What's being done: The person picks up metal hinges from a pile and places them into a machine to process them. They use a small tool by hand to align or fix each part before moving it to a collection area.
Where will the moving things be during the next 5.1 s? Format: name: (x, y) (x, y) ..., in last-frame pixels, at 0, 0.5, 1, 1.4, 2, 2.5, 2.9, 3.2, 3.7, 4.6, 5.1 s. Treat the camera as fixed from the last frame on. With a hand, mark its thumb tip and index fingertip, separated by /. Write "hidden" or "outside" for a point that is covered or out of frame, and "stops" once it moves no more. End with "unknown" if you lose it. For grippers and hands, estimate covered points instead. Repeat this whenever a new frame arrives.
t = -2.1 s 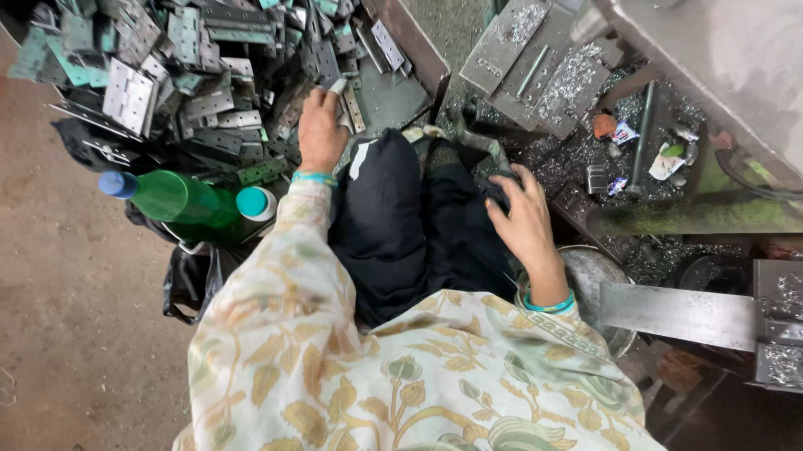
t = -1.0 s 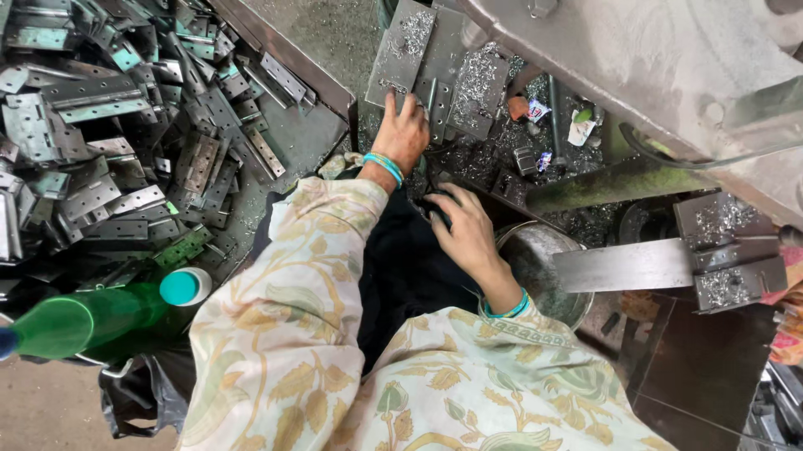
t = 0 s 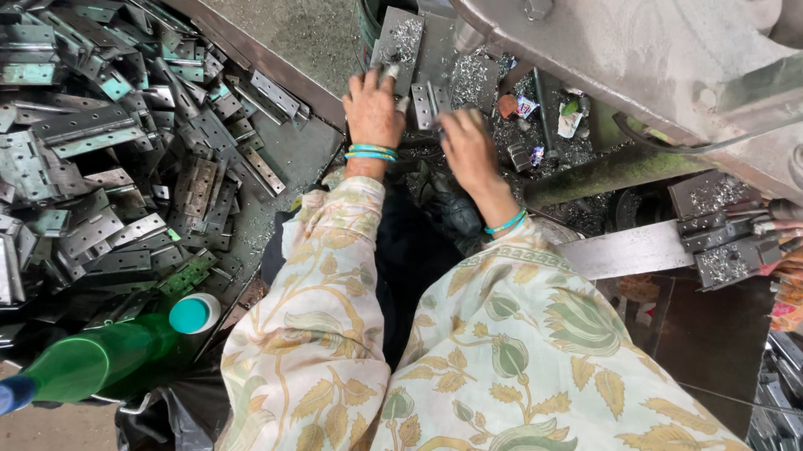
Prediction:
steel butt hinge: (430, 104) (425, 97) (423, 99) (424, 91) (430, 81) (436, 68) (431, 64) (434, 55) (442, 67) (430, 70) (430, 70)
steel butt hinge: (261, 170) (261, 170) (261, 170) (261, 170) (261, 170) (261, 170) (261, 170) (261, 170) (261, 170) (245, 189) (289, 176)
bent metal lever with dark grip: (459, 213) (441, 202) (433, 243) (434, 236) (429, 237) (433, 237) (436, 231) (437, 236) (437, 245) (433, 237) (441, 233)
left hand: (403, 107)/(391, 75) (420, 129)/(416, 118) (419, 128)/(414, 117) (419, 125)/(415, 116) (417, 116)/(415, 101) (421, 104)/(418, 89) (424, 106)/(421, 87) (426, 98)/(425, 77) (427, 103)/(424, 84) (251, 227)/(240, 215) (271, 190)/(239, 172)
right hand: (446, 139)/(441, 121) (436, 222)/(451, 185) (427, 261)/(444, 233) (427, 248)/(444, 226) (423, 252)/(438, 236) (428, 252)/(442, 232) (431, 247)/(443, 226) (431, 251)/(443, 228) (430, 260)/(442, 239) (419, 257)/(427, 221) (432, 253)/(439, 216)

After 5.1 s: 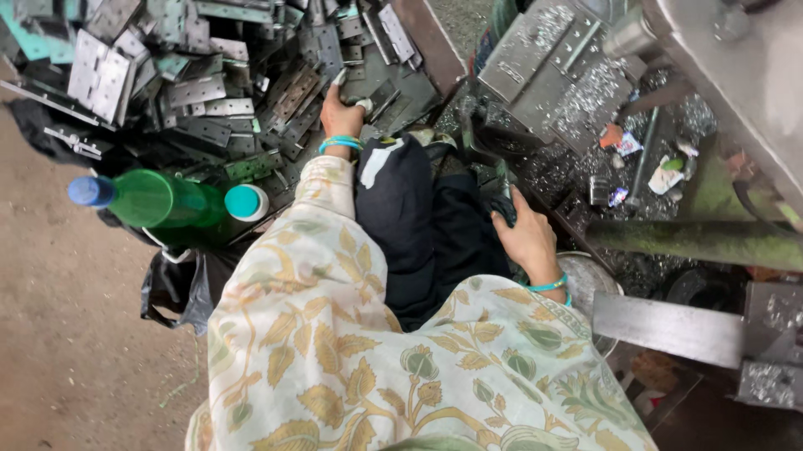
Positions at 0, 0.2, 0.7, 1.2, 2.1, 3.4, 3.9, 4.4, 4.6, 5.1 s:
steel butt hinge: (374, 103) (436, 81) (540, 88) (537, 91) (538, 71) (547, 56) (547, 46) (554, 47) (556, 45) (557, 38)
bent metal lever with dark grip: (504, 204) (504, 199) (501, 198) (495, 197) (479, 206) (480, 204) (486, 184) (484, 202) (489, 187) (476, 197)
left hand: (362, 103)/(341, 73) (413, 67)/(403, 25) (516, 109)/(519, 96) (513, 119)/(520, 101) (521, 95)/(522, 85) (523, 84)/(527, 73) (521, 76)/(528, 62) (530, 80)/(533, 64) (533, 79)/(536, 64) (531, 74)/(533, 58)
right hand: (494, 215)/(514, 185) (495, 213)/(515, 183) (493, 212)/(514, 180) (487, 211)/(508, 178) (471, 217)/(495, 188) (475, 213)/(495, 185) (484, 198)/(500, 176) (476, 214)/(497, 184) (488, 202)/(502, 181) (470, 214)/(488, 186)

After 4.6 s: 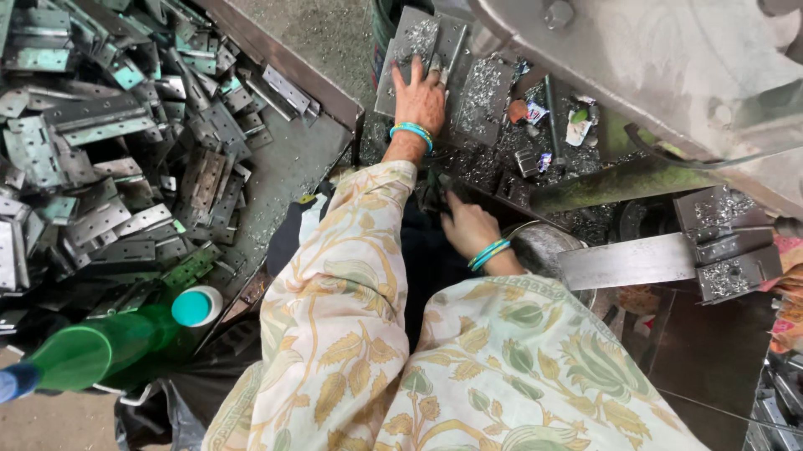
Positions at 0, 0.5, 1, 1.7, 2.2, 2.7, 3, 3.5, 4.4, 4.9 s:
steel butt hinge: (453, 53) (451, 46) (441, 99) (469, 119) (450, 97) (443, 85) (444, 80) (449, 67) (458, 63) (458, 49)
bent metal lever with dark grip: (442, 203) (434, 214) (447, 201) (467, 226) (467, 226) (447, 207) (436, 221) (444, 203) (443, 219) (439, 223)
left hand: (444, 92)/(441, 76) (440, 87)/(437, 72) (429, 139)/(425, 131) (442, 117)/(438, 106) (430, 108)/(427, 88) (433, 116)/(431, 109) (437, 112)/(432, 102) (438, 104)/(433, 94) (445, 98)/(442, 85) (441, 84)/(438, 69)
right hand: (446, 218)/(451, 193) (434, 232)/(440, 201) (445, 210)/(451, 184) (478, 151)/(497, 119) (461, 139)/(452, 118) (445, 222)/(452, 185) (435, 236)/(443, 200) (446, 215)/(450, 187) (440, 230)/(448, 196) (433, 228)/(440, 198)

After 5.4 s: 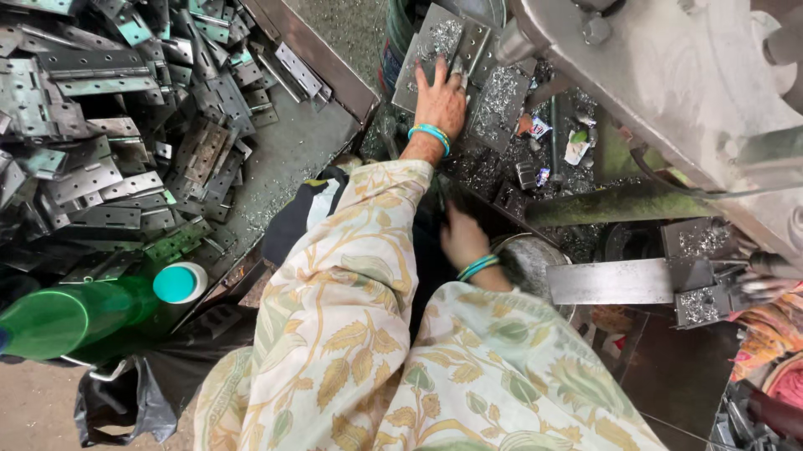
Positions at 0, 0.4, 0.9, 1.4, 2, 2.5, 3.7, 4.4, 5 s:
steel butt hinge: (280, 75) (280, 75) (280, 75) (270, 63) (275, 144) (287, 157) (457, 103) (454, 89) (458, 79)
left hand: (461, 97)/(457, 81) (452, 85)/(447, 68) (301, 92)/(292, 73) (309, 108)/(302, 90) (290, 159)/(277, 132) (270, 157)/(254, 133) (443, 130)/(440, 117) (439, 117)/(437, 107) (441, 116)/(440, 105)
right hand: (441, 226)/(447, 197) (434, 230)/(443, 199) (439, 214)/(445, 187) (448, 207)/(450, 187) (448, 214)/(452, 192) (445, 218)/(448, 196) (435, 221)/(447, 193) (438, 224)/(445, 194) (428, 229)/(441, 198)

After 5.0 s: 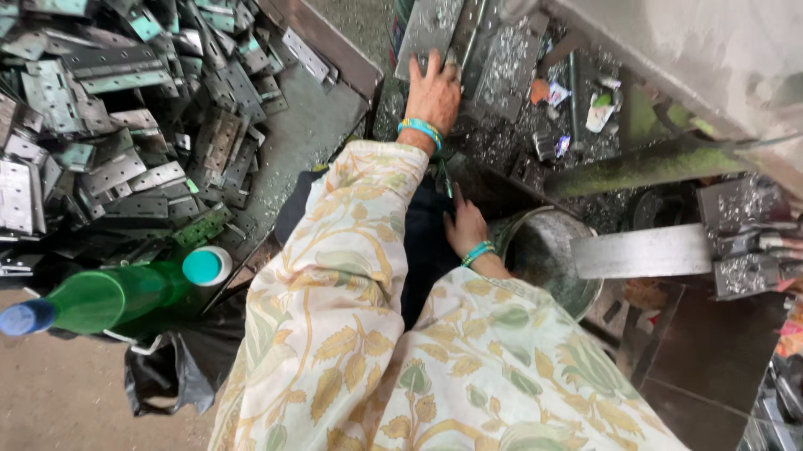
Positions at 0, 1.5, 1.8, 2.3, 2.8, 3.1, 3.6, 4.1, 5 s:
steel butt hinge: (467, 56) (468, 35) (481, 24) (460, 70) (461, 94) (484, 122) (459, 93) (459, 80) (464, 68)
bent metal lever with dark grip: (449, 203) (452, 192) (450, 210) (450, 190) (459, 190) (478, 217) (478, 217) (458, 185) (453, 201)
left hand: (451, 97)/(450, 86) (462, 81)/(460, 62) (463, 67)/(463, 48) (448, 114)/(442, 104) (446, 115)/(448, 99) (449, 107)/(449, 96) (433, 90)/(433, 59) (450, 117)/(447, 102) (453, 99)/(451, 80)
right hand: (445, 213)/(457, 181) (456, 206)/(460, 180) (448, 225)/(457, 193) (452, 198)/(455, 174) (453, 194)/(461, 173) (492, 147)/(516, 113) (477, 127)/(478, 102) (455, 202)/(463, 166) (451, 217)/(461, 185)

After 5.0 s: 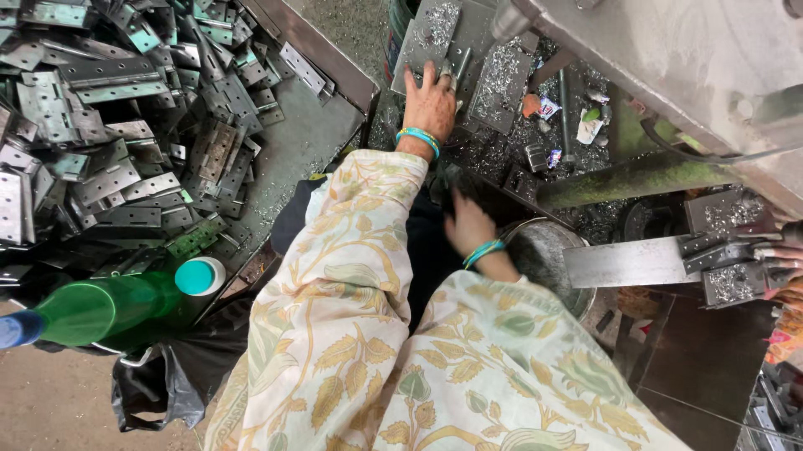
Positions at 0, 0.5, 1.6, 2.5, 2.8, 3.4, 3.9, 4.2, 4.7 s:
steel butt hinge: (462, 70) (468, 65) (472, 40) stops
brownish steel butt hinge: (215, 152) (215, 152) (215, 152) (215, 152) (215, 152) (264, 162) (273, 161) (286, 143) (475, 88)
left hand: (450, 101)/(448, 83) (454, 96)/(453, 77) (456, 86)/(452, 71) (396, 82)/(388, 69) (269, 146)/(259, 126) (256, 177)/(252, 148) (260, 167)/(260, 146) (275, 150)/(266, 125) (463, 124)/(466, 104)

